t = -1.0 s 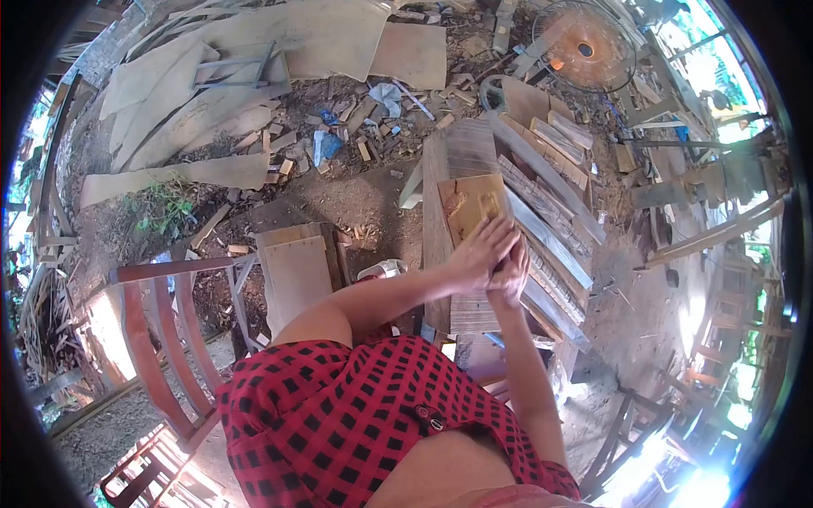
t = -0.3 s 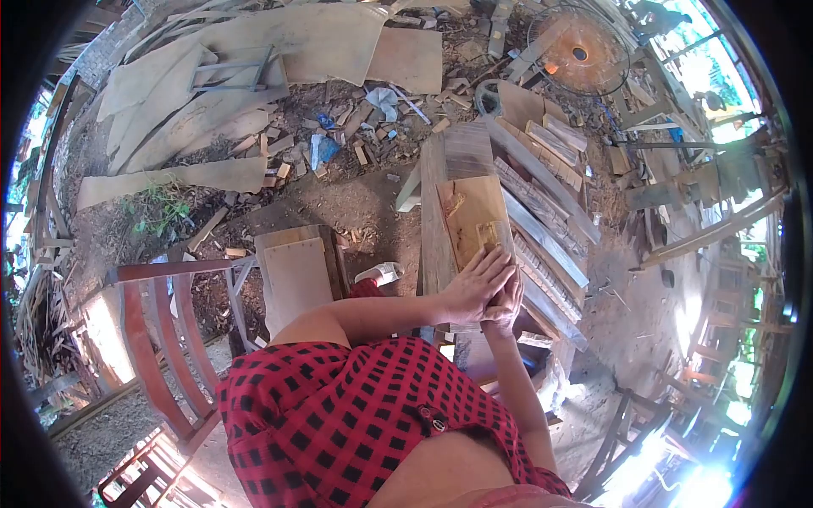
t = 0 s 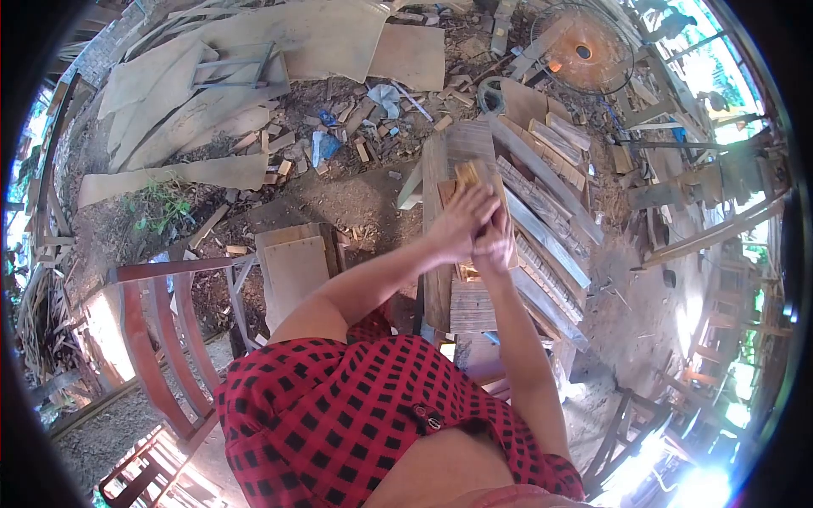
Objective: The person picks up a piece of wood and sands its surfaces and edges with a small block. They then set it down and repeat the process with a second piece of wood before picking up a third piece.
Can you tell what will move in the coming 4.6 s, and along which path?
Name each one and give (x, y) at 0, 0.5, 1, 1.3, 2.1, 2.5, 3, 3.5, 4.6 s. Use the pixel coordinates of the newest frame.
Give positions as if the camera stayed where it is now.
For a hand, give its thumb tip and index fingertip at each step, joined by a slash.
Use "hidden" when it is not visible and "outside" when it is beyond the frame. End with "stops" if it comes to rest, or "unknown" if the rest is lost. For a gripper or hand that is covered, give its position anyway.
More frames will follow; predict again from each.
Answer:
small wooden sanding block: (476, 194) (481, 240) (467, 183) (466, 217) (457, 202) (469, 243) (474, 194) (478, 223) (480, 186)
left hand: (501, 243)/(496, 195) (491, 301)/(496, 253) (490, 227)/(482, 184) (484, 276)/(484, 229) (480, 252)/(473, 206) (478, 312)/(484, 258) (492, 243)/(488, 196) (502, 264)/(504, 214) (504, 230)/(499, 185)
right hand: (471, 222)/(489, 197) (469, 274)/(489, 247) (455, 211)/(471, 184) (458, 256)/(473, 227) (453, 235)/(469, 206) (459, 284)/(475, 254) (469, 227)/(484, 200) (478, 241)/(496, 215) (472, 211)/(488, 187)

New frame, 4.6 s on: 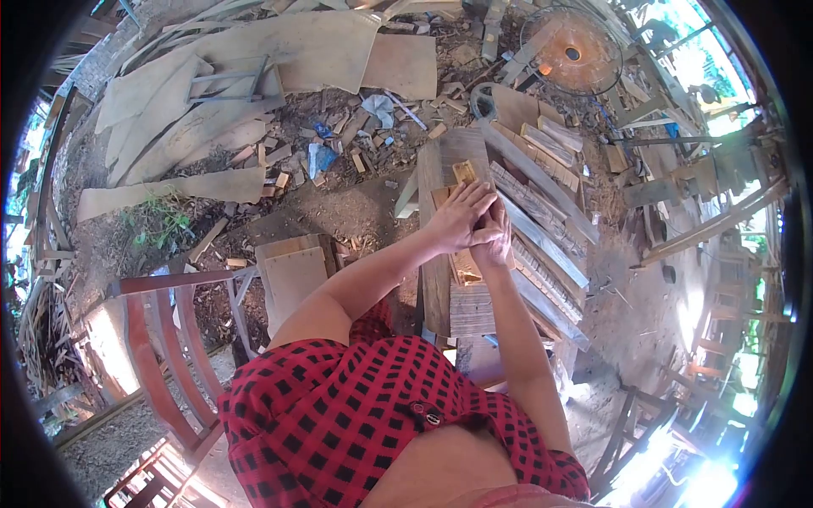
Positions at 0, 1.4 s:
small wooden sanding block: (474, 192) (494, 358)
left hand: (499, 234)/(492, 189) (453, 205)/(439, 189)
right hand: (467, 216)/(482, 192) (483, 364)/(503, 350)

